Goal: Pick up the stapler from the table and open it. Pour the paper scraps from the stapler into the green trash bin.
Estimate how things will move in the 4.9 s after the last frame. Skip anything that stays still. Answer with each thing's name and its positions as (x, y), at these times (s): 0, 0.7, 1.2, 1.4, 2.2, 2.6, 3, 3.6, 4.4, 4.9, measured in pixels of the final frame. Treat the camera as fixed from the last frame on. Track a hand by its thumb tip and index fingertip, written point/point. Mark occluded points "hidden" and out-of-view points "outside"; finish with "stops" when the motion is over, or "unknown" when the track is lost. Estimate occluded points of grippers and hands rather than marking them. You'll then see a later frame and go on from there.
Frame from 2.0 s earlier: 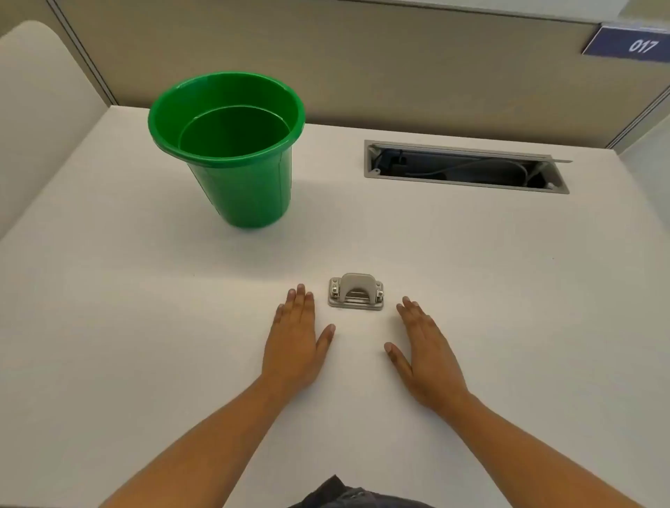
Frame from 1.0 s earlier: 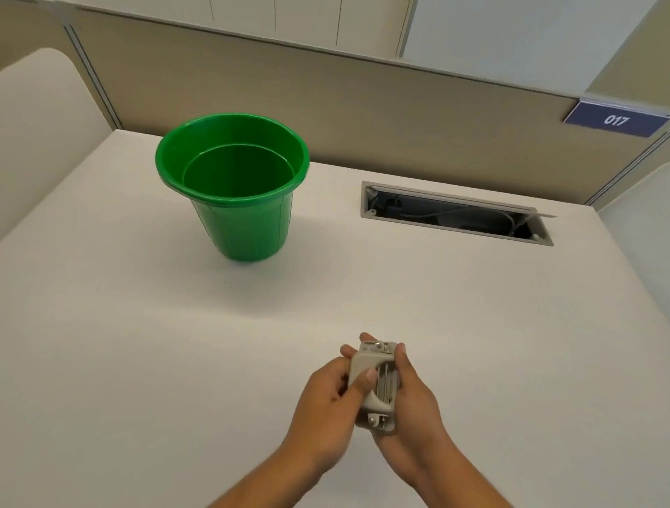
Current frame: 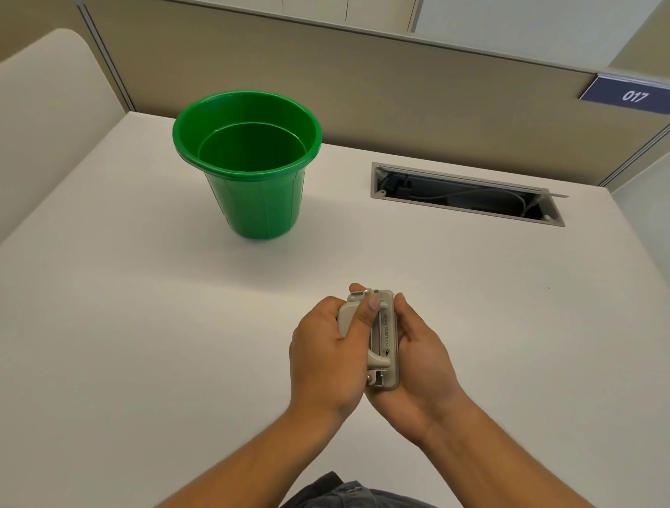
grey hole punch (stapler): (374, 338) (356, 318) (365, 318) (357, 309) (302, 270) (260, 230) (250, 227) (258, 239) (268, 253) (344, 306)
translucent plastic punch tray: hidden hidden (390, 312) (387, 316) (366, 277) (345, 159) (287, 100) (258, 112) (289, 106) (379, 309)
white paper scraps: hidden hidden hidden (384, 300) (361, 272) (339, 154) (287, 101) hidden hidden hidden
left hand: (375, 289)/(366, 324) (351, 264)/(349, 301) (352, 273)/(359, 299) (335, 267)/(361, 273) (279, 237)/(315, 244) (244, 207)/(259, 199) (231, 205)/(245, 194) (233, 217)/(254, 207) (236, 220)/(269, 223) (323, 256)/(351, 270)
right hand: (394, 294)/(352, 289) (366, 373)/(326, 318) (394, 288)/(347, 284) (398, 281)/(348, 277) (387, 250)/(337, 249) (365, 140)/(322, 141) (282, 66)/(271, 95) (250, 108)/(255, 115) (298, 68)/(269, 82) (389, 284)/(351, 280)

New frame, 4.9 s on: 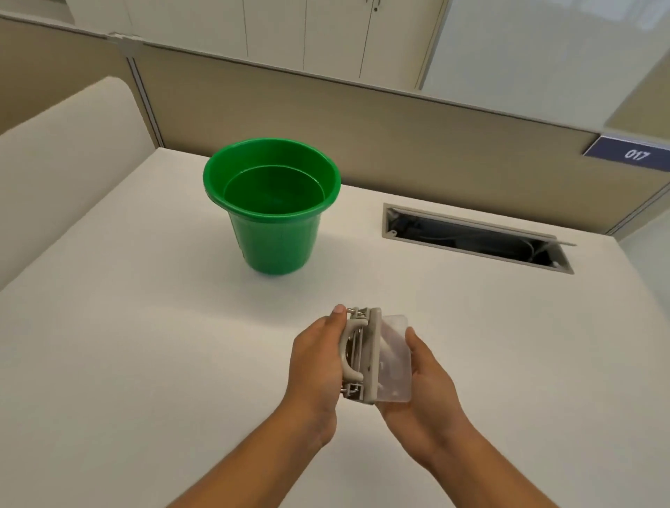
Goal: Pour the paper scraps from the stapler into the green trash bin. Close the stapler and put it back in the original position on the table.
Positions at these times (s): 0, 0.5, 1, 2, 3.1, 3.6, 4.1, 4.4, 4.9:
grey hole punch (stapler): (361, 355) (406, 399) (396, 393) (394, 404) (378, 371) (381, 364) (373, 385) (389, 402) (379, 373)
left hand: (342, 304)/(369, 319) (393, 347)/(408, 372) (378, 346)/(388, 375) (377, 383)/(380, 391) (343, 340)/(363, 349) (339, 342)/(356, 353) (395, 372)/(368, 345) (420, 394)/(394, 372) (350, 355)/(366, 360)
right hand: (404, 333)/(367, 326) (421, 370)/(388, 362) (406, 370)/(386, 374) (403, 385)/(396, 397) (419, 367)/(393, 364) (410, 385)/(401, 362) (404, 394)/(392, 380) (409, 360)/(397, 371) (417, 366)/(405, 374)

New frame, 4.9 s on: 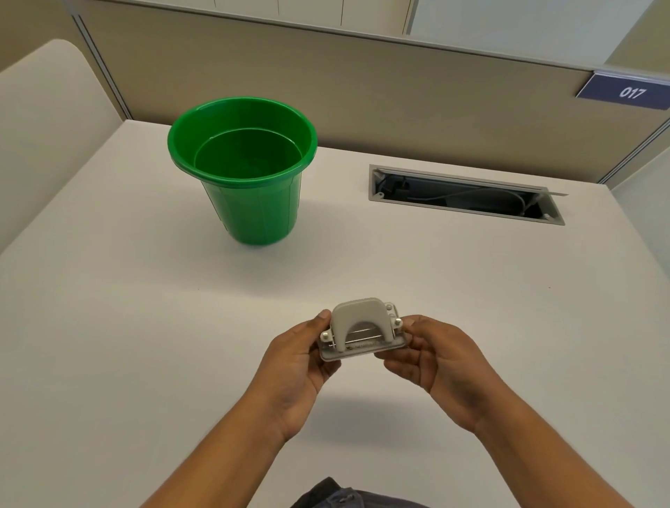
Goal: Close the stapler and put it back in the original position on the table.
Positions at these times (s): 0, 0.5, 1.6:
left hand: (332, 314)/(348, 318) (332, 310)/(349, 320) (346, 333)/(332, 332)
right hand: (401, 321)/(388, 329) (395, 314)/(383, 326) (367, 330)/(368, 327)

